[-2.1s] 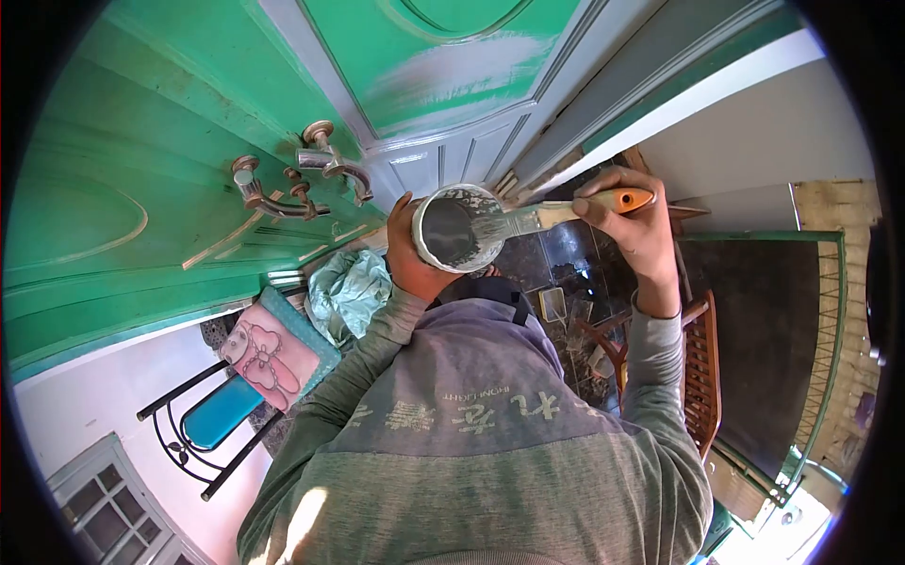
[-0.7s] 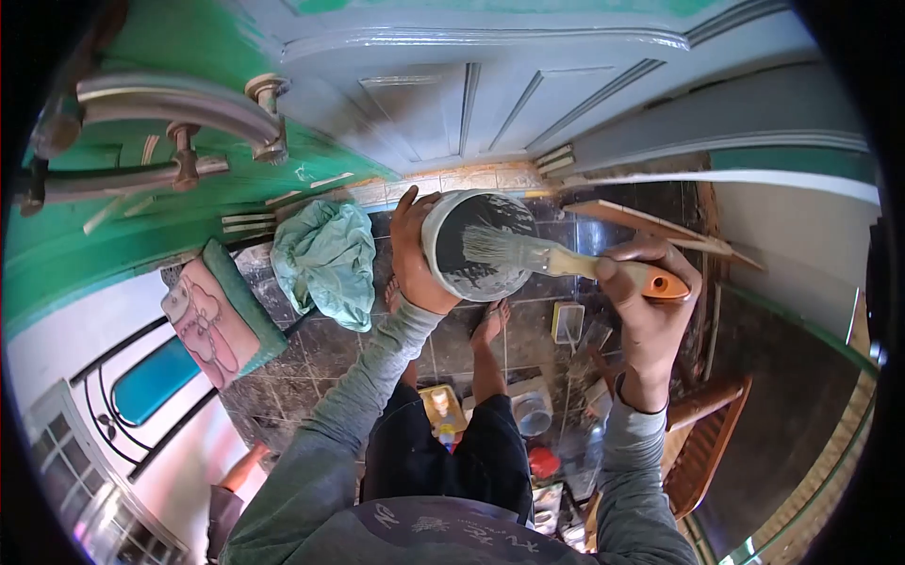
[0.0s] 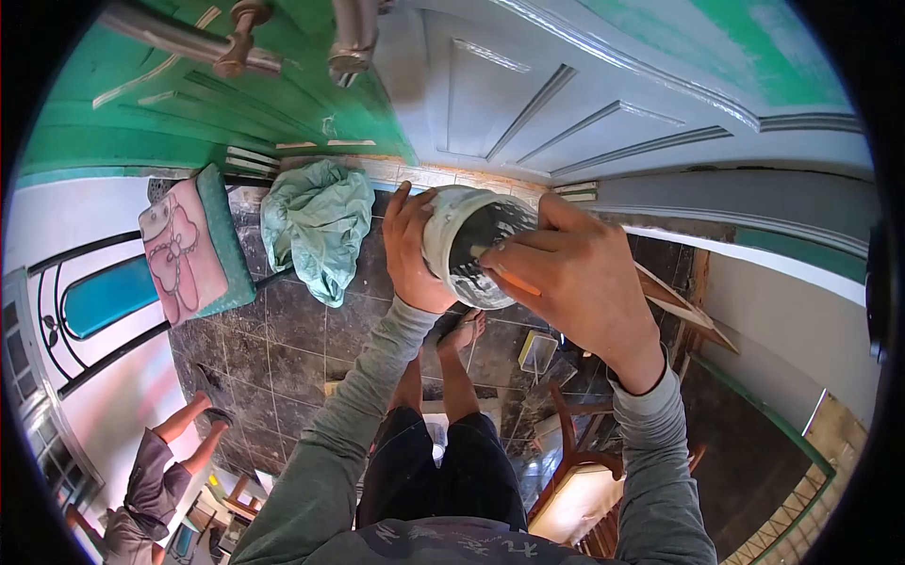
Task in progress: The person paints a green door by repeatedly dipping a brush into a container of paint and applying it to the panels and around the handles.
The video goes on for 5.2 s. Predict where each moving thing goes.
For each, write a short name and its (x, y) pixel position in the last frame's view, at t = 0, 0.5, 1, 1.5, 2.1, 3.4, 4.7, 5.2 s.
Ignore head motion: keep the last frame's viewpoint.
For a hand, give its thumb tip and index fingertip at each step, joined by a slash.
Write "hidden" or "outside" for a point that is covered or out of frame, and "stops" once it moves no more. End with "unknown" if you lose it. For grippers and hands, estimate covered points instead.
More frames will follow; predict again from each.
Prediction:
white plastic paint container: (481, 247) (444, 260) (415, 250) (462, 226) (495, 181) (374, 224) (382, 248) (371, 244)
paintbrush with orange-tipped handle: (498, 268) (450, 284) (522, 253) (631, 234) (665, 225) (792, 178) (662, 124) (733, 139)
left hand: (484, 250)/(428, 203) (451, 259)/(387, 217) (411, 245)/(345, 218) (506, 240)/(414, 209) (543, 211)/(458, 160) (441, 240)/(350, 207) (452, 259)/(380, 220) (450, 255)/(371, 212)
right hand: (510, 279)/(511, 266) (459, 292)/(461, 284) (570, 245)/(574, 237) (660, 240)/(665, 235) (694, 241)/(688, 244) (784, 191)/(788, 207) (653, 154)/(673, 149) (717, 158)/(733, 165)

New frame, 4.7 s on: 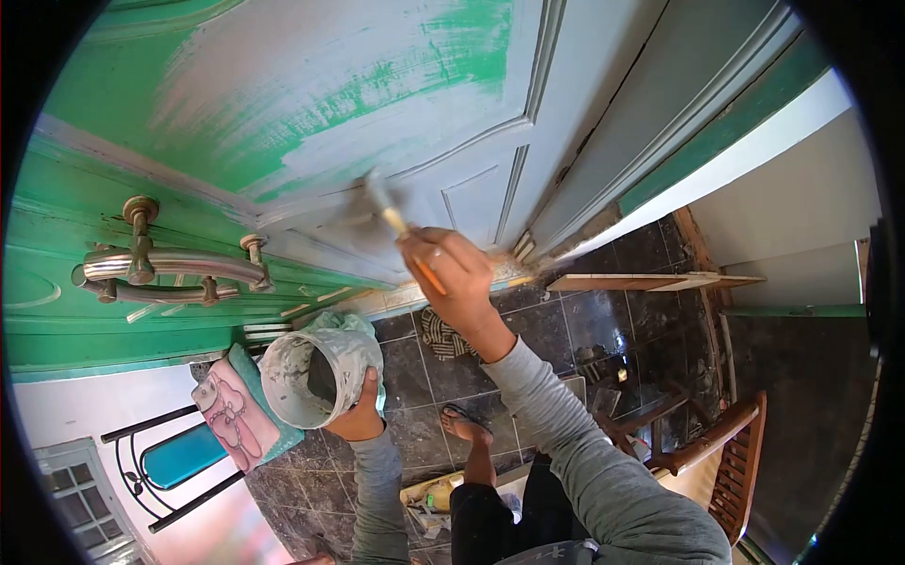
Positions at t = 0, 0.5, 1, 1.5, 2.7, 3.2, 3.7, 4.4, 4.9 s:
white plastic paint container: (318, 376) (312, 375) (313, 376) (317, 375) (309, 384) (309, 386) (308, 389) (410, 381) (402, 383)
paintbrush with orange-tipped handle: (400, 229) (448, 191) (477, 160) (507, 182) (509, 176) (491, 146) (484, 104) (387, 398) (380, 392)
left hand: (363, 368)/(313, 361) (359, 366)/(307, 359) (357, 369)/(306, 362) (361, 367)/(309, 359) (360, 374)/(297, 369) (360, 379)/(298, 372) (359, 380)/(296, 372) (411, 372)/(351, 360) (409, 377)/(342, 369)
right hand: (412, 248)/(414, 239) (449, 215)/(453, 213) (472, 192)/(485, 195) (521, 211)/(513, 191) (527, 197)/(520, 183) (512, 187)/(501, 175) (502, 149)/(506, 142) (420, 412)/(407, 409) (395, 400)/(380, 394)

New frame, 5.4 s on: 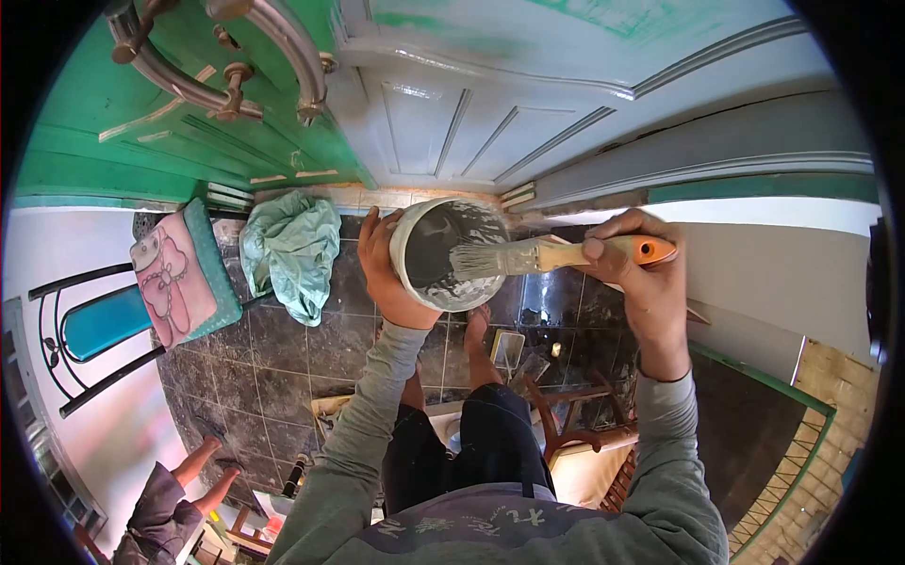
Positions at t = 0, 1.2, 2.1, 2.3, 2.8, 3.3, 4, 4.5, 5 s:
white plastic paint container: (448, 254) (391, 387) (503, 232) (492, 194) (362, 149) (225, 167) (199, 167) (175, 173) (164, 182)
paintbrush with orange-tipped handle: (559, 254) (591, 563) (728, 355) (721, 327) (626, 122) (685, 125) (519, 71) (579, 95) (611, 112)
left hand: (457, 255)/(404, 219) (457, 427)/(325, 367) (561, 301)/(447, 185) (540, 267)/(437, 144) (428, 240)/(366, 111) (304, 250)/(231, 114) (267, 239)/(209, 121) (243, 242)/(193, 132) (237, 257)/(183, 136)
right hand: (584, 249)/(589, 241) outside/(613, 539) (740, 365)/(732, 357) (736, 342)/(726, 332) (630, 148)/(630, 155) (652, 122)/(667, 133) (490, 109)/(506, 103) (550, 112)/(560, 121) (601, 119)/(613, 127)

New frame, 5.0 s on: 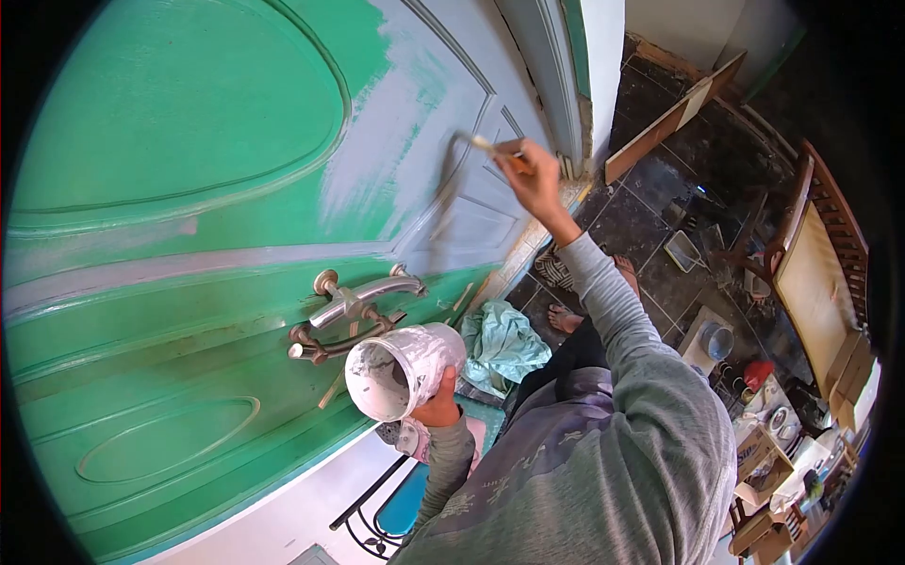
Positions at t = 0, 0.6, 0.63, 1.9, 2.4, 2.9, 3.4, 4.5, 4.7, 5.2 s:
white plastic paint container: (402, 371) (403, 370) (404, 370) (403, 362) (401, 364) (402, 368) (426, 363) (535, 302) (550, 287) (545, 265)
paintbrush with orange-tipped handle: (488, 148) (492, 139) (497, 127) (461, 200) (503, 149) (441, 228) (484, 220) (546, 314) (558, 316) (620, 236)
left hand: (449, 367)/(391, 355) (449, 365)/(396, 353) (449, 365)/(395, 353) (450, 357)/(393, 343) (447, 360)/(390, 348) (445, 365)/(388, 355) (469, 356)/(410, 347) (565, 308)/(487, 297) (582, 294)/(506, 280) (583, 279)/(496, 270)
right hand: (491, 157)/(498, 151) (496, 145)/(500, 138) (500, 136)/(505, 130) (474, 207)/(484, 208) (503, 166)/(515, 169) (451, 239)/(453, 231) (504, 213)/(515, 215) (560, 312)/(555, 289) (569, 315)/(560, 306) (632, 218)/(635, 199)

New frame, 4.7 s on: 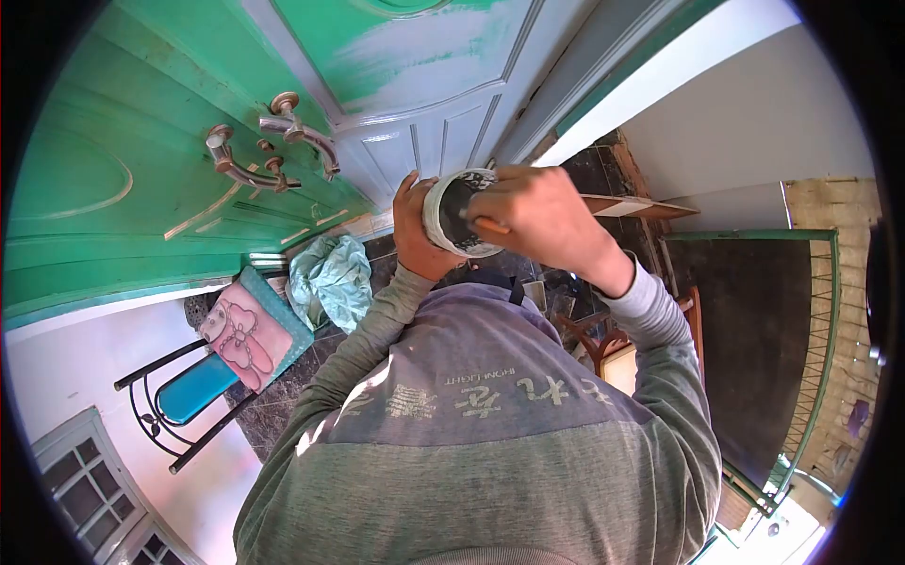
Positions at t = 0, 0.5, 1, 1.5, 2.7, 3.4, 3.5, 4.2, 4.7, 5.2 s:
white plastic paint container: (467, 213) (473, 197) (463, 187) (447, 186) (440, 163) (438, 153) (435, 153) (400, 156) (350, 171) (328, 182)
paintbrush with orange-tipped handle: (481, 220) (559, 193) (560, 185) (553, 177) (553, 166) (552, 162) (553, 163) (582, 22) (534, 38) (506, 85)
left hand: (481, 236)/(443, 185) (489, 227)/(440, 175) (482, 217)/(430, 171) (468, 215)/(412, 172) (466, 191)/(405, 150) (468, 183)/(408, 140) (468, 182)/(407, 139) (438, 184)/(370, 144) (387, 200)/(326, 157) (367, 213)/(316, 162)
right hand: (488, 226)/(488, 214) (575, 186)/(580, 181) (575, 182)/(579, 185) (565, 175)/(572, 176) (571, 163)/(577, 167) (568, 158)/(574, 166) (570, 159)/(576, 166) (604, 40)/(599, 51) (549, 37)/(549, 46) (520, 80)/(520, 91)

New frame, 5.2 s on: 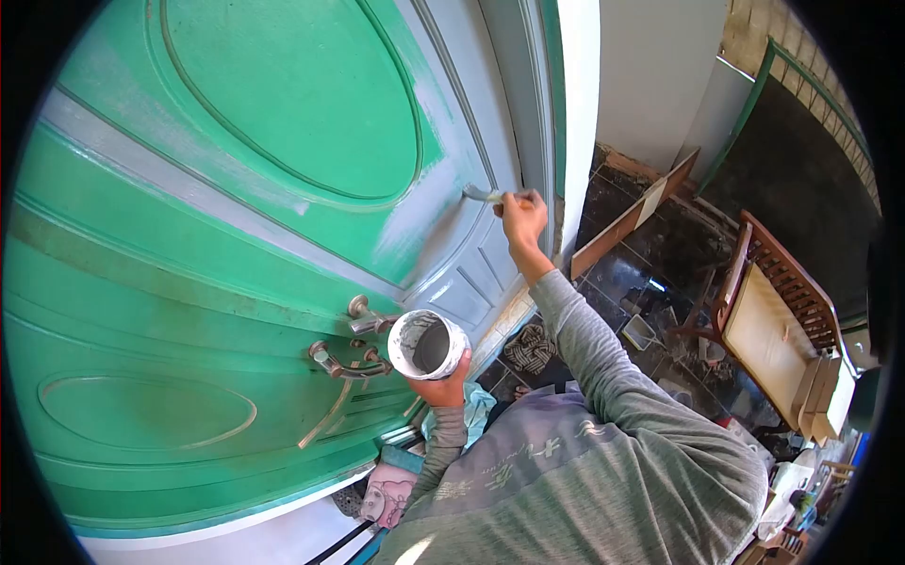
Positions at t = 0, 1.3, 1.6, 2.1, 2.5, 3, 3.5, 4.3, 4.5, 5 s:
white plastic paint container: (427, 346) (410, 357) (410, 358) (410, 353) (410, 353) (410, 355) stops
paintbrush with orange-tipped handle: (498, 198) (499, 182) (489, 185) (479, 126) (503, 216) (508, 225) (494, 186) (492, 232) (493, 212) (491, 227)
left hand: (468, 353)/(409, 337) (449, 361)/(394, 346) stops
right hand: (503, 187)/(510, 194) (501, 176)/(509, 179) (502, 186)/(504, 191) (491, 121)/(490, 128) (506, 211)/(513, 214) (515, 222)/(516, 227) (502, 185)/(502, 193) (498, 229)/(499, 233) (494, 208)/(500, 212) (496, 223)/(498, 231)

